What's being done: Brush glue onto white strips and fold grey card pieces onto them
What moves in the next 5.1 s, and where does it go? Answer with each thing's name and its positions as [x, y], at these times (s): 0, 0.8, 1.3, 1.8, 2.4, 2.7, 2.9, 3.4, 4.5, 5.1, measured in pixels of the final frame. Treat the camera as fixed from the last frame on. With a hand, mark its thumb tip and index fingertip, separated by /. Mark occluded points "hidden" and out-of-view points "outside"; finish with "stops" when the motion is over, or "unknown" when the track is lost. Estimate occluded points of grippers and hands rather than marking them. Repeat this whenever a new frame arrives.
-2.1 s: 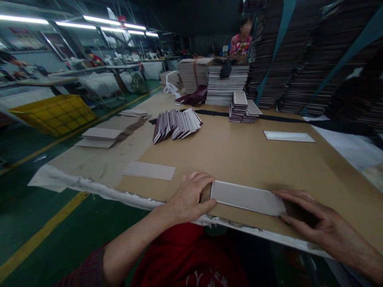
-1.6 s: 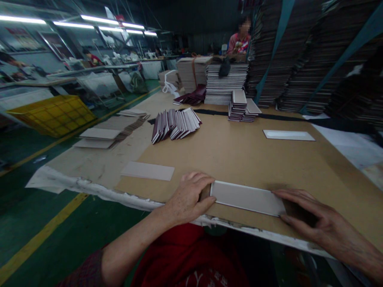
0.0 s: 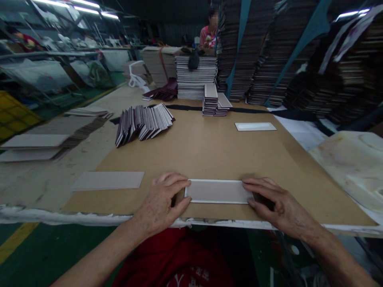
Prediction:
left hand: [188, 197]/[192, 185] [190, 204]/[192, 184] [192, 206]/[192, 186] [191, 203]/[193, 186] [189, 199]/[194, 182] [188, 200]/[194, 187] [189, 200]/[195, 190] [198, 218]/[203, 194] [194, 201]/[202, 192] [194, 201]/[202, 192]

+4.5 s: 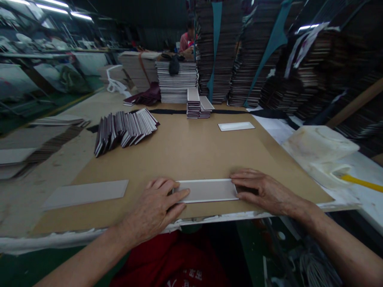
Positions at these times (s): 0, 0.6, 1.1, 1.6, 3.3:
grey card piece: [205, 191] [205, 190] [205, 191] [204, 188] [201, 204]
white backing strip: [205, 192] [205, 192] [205, 192] [204, 190] [200, 206]
left hand: [182, 203]/[190, 193] [182, 204]/[189, 193] [182, 204]/[189, 194] [184, 200]/[185, 187] [200, 188]/[206, 187]
right hand: [238, 194]/[228, 184] [238, 194]/[226, 180] [239, 194]/[226, 180] [239, 194]/[237, 175] [203, 180]/[195, 184]

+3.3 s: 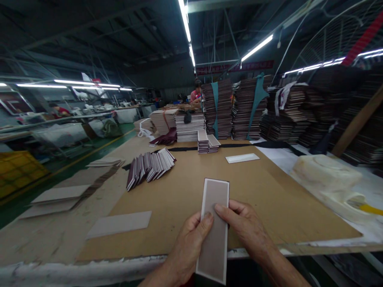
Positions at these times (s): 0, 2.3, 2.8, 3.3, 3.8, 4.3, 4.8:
grey card piece: [214, 227] [210, 139] [213, 142] stops
white backing strip: [214, 229] [210, 140] [213, 143] stops
white backing strip: [242, 158] [242, 158] [239, 157] [235, 168] [218, 216] [228, 216] [219, 217]
grey card piece: [120, 224] [120, 224] [120, 224] [120, 224] [120, 224] [130, 224] [127, 220]
right hand: [215, 205]/[209, 211] [211, 142]/[214, 140] [233, 150]/[233, 148] [238, 172]/[232, 165] [224, 219]/[217, 203] [250, 214]/[243, 208] unknown

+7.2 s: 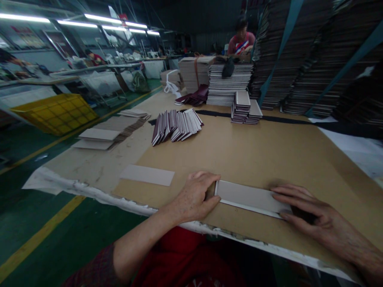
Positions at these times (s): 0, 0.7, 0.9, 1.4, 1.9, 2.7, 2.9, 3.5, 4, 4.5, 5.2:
white backing strip: [251, 201] [251, 200] [251, 201] [251, 200] [252, 200] [250, 197] [249, 198] [249, 197] [246, 196] stops
grey card piece: [253, 197] [251, 198] [251, 198] [251, 198] [252, 198] [249, 197] [249, 197] [249, 196] [246, 196] stops
left hand: [218, 199]/[223, 180] [218, 198]/[223, 180] [219, 199]/[224, 184] [214, 201]/[224, 182] [219, 198]/[225, 188] [218, 195]/[224, 189] [218, 194]/[224, 189] [217, 195]/[224, 190] [217, 196]/[224, 190] [226, 208]/[231, 194] [247, 232]/[237, 204]
right hand: [281, 213]/[271, 198] [281, 214]/[270, 197] [281, 214]/[270, 199] [282, 215]/[271, 199] [281, 214]/[270, 198] [283, 214]/[271, 199] [283, 214]/[270, 200] [285, 214]/[271, 199] [256, 215]/[245, 202] [257, 213]/[244, 201] [259, 213]/[246, 203]

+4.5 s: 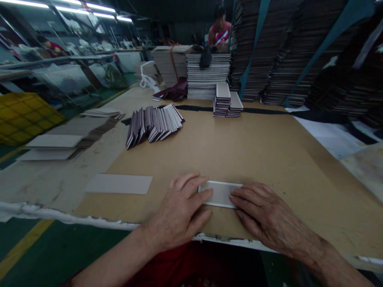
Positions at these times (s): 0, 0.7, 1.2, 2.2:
white backing strip: [227, 195] [227, 195] [235, 195] [223, 206]
grey card piece: [227, 195] [227, 195] [235, 194] [223, 205]
left hand: [209, 211]/[214, 194] [232, 233]/[221, 204] [222, 224]/[221, 206] [175, 214]/[178, 197]
right hand: [241, 211]/[228, 200] [243, 211]/[230, 202] [289, 197]/[274, 186] [258, 251]/[253, 213]

